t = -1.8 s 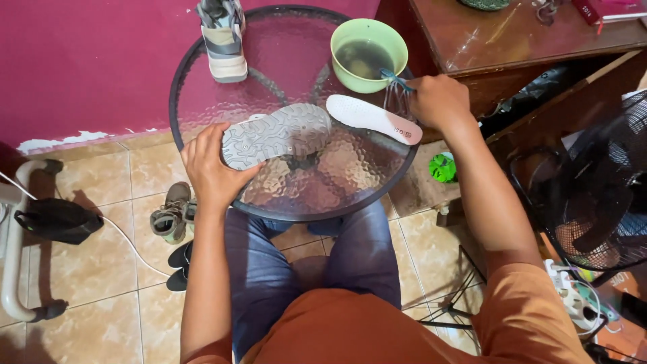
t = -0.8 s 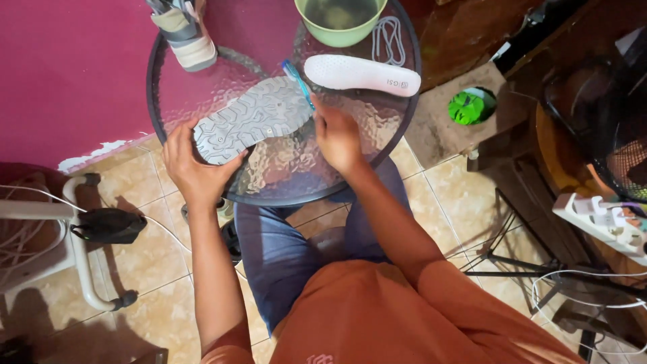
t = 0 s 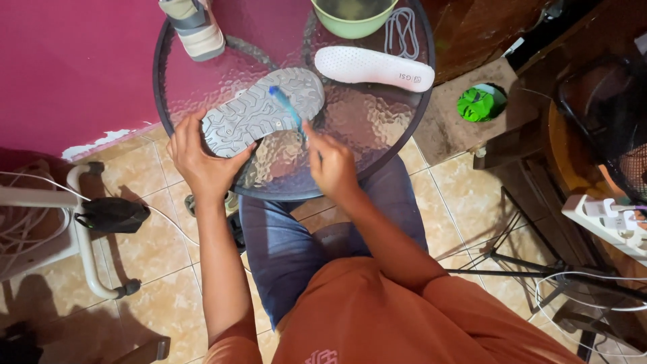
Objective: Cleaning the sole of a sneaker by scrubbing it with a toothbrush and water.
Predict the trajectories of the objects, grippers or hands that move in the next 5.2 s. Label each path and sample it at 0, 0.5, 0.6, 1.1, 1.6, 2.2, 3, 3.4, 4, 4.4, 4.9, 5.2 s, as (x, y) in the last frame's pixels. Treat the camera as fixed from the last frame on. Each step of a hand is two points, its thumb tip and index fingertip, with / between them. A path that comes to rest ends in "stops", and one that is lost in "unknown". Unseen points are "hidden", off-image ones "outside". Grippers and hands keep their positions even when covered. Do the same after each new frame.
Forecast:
blue toothbrush: (293, 113) (308, 100) (306, 88) (317, 110) (335, 121) (326, 99) (299, 127) (318, 89) (319, 81) (336, 117) (330, 119) (330, 109)
right hand: (312, 146)/(304, 127) (324, 133)/(317, 112) (319, 118)/(314, 97) (330, 138)/(324, 118) (346, 147)/(342, 134) (336, 127)/(333, 109) (319, 158)/(310, 139) (328, 118)/(324, 99) (330, 107)/(324, 91) (344, 142)/(340, 128) (339, 148)/(334, 131) (337, 133)/(334, 117)

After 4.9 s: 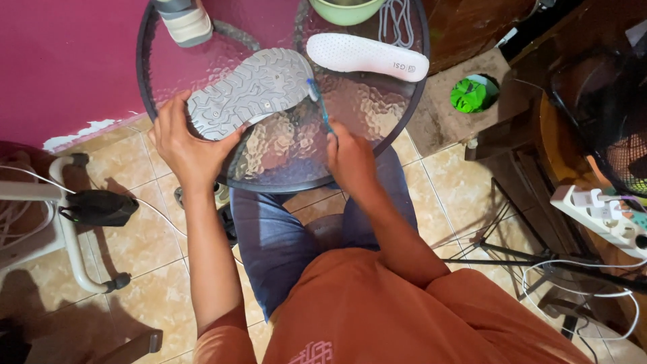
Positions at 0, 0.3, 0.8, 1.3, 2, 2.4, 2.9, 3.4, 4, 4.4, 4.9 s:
blue toothbrush: (322, 109) (322, 99) (321, 107) (307, 121) (307, 123) (312, 112) (325, 101) (324, 99) (316, 107) (318, 91) (325, 101)
left hand: (245, 128)/(189, 92) (244, 128)/(189, 92) (243, 127)/(188, 90) (243, 125)/(187, 88) (243, 123)/(186, 86) (242, 124)/(185, 85) (240, 126)/(184, 84) stops
right hand: (331, 139)/(327, 122) (329, 124)/(326, 107) (328, 133)/(325, 116) (318, 153)/(316, 132) (316, 153)/(312, 134) (319, 142)/(316, 124) (332, 128)/(331, 112) (332, 127)/(329, 112) (323, 136)/(319, 121) (327, 117)/(324, 104) (329, 128)/(328, 114)

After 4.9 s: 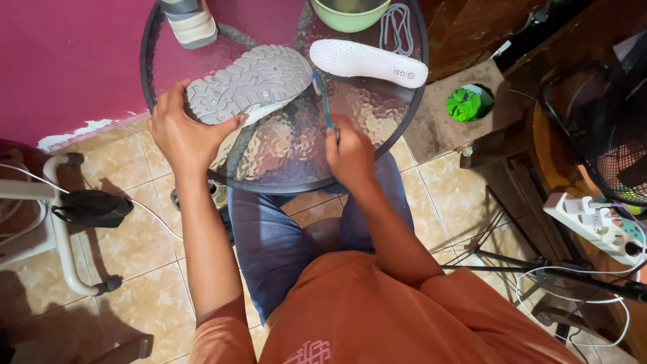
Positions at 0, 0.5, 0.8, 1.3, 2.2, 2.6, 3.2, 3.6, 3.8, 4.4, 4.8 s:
blue toothbrush: (327, 105) (325, 111) (311, 104) (303, 102) (322, 104) (308, 117) (297, 117) (280, 99) (288, 121) (296, 102) (306, 83)
right hand: (330, 132)/(330, 118) (327, 138)/(328, 124) (315, 131)/(314, 116) (311, 130)/(308, 112) (328, 133)/(325, 117) (321, 142)/(316, 127) (307, 144)/(305, 126) (293, 122)/(288, 107) (302, 151)/(297, 134) (310, 127)/(306, 112) (316, 107)/(313, 91)

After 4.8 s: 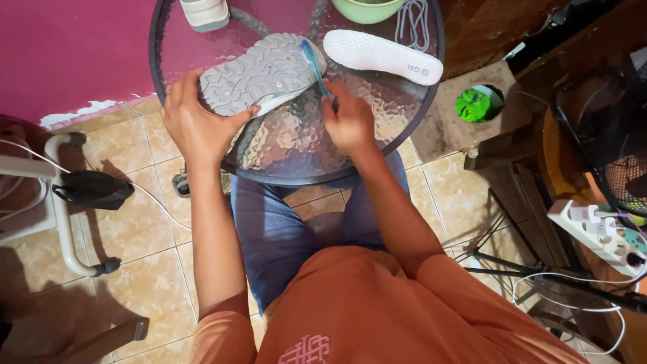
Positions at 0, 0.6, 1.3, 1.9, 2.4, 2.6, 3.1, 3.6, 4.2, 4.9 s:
blue toothbrush: (318, 75) (312, 85) (309, 99) (300, 99) (296, 97) (307, 95) (309, 93) (293, 101) (325, 97) (333, 78)
sneaker with gray treaded sole: (262, 75) (263, 81) (262, 84) (262, 84) (263, 83) (264, 85) (264, 86) (264, 85) (265, 85) (270, 85)
left hand: (256, 105)/(203, 73) (251, 119)/(205, 73) (256, 110)/(206, 78) (252, 121)/(205, 77) (252, 118)/(206, 76) (254, 121)/(206, 78) stops
right hand: (327, 100)/(324, 83) (320, 115)/(319, 101) (320, 130)/(316, 113) (313, 131)/(307, 117) (306, 125)/(302, 110) (322, 124)/(317, 111) (326, 117)/(318, 103) (303, 129)/(299, 111) (335, 124)/(332, 110) (339, 101)/(338, 85)

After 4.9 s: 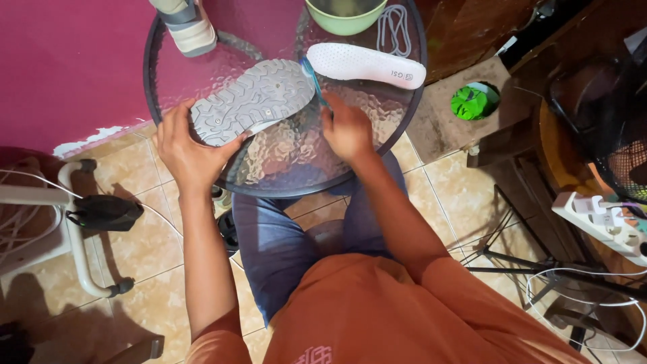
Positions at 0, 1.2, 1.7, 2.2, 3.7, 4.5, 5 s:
blue toothbrush: (317, 89) (313, 80) (331, 103) (319, 105) (314, 110) (297, 78) (304, 82)
left hand: (245, 137)/(194, 99) (247, 138)/(196, 103) (246, 136)/(193, 100) (243, 138)/(193, 99) (241, 142)/(193, 108) (243, 140)/(194, 112) (246, 141)/(197, 114)
right hand: (325, 110)/(323, 95) (320, 101)/(319, 89) (337, 125)/(337, 113) (324, 129)/(323, 116) (323, 135)/(319, 121) (310, 104)/(305, 89) (316, 106)/(311, 91)

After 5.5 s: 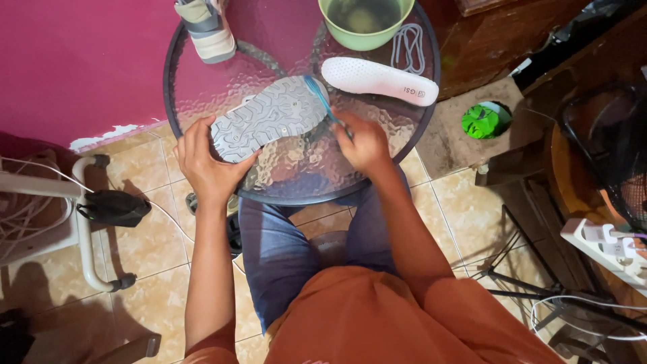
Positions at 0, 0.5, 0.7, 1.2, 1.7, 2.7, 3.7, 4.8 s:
blue toothbrush: (327, 105) (328, 112) (315, 93) (307, 97) (311, 115) (312, 113) (312, 95) (321, 102)
right hand: (336, 129)/(334, 118) (338, 137)/(334, 126) (327, 118)/(321, 104) (318, 119)/(312, 105) (322, 140)/(318, 127) (324, 140)/(321, 126) (322, 118)/(317, 106) (328, 126)/(326, 112)

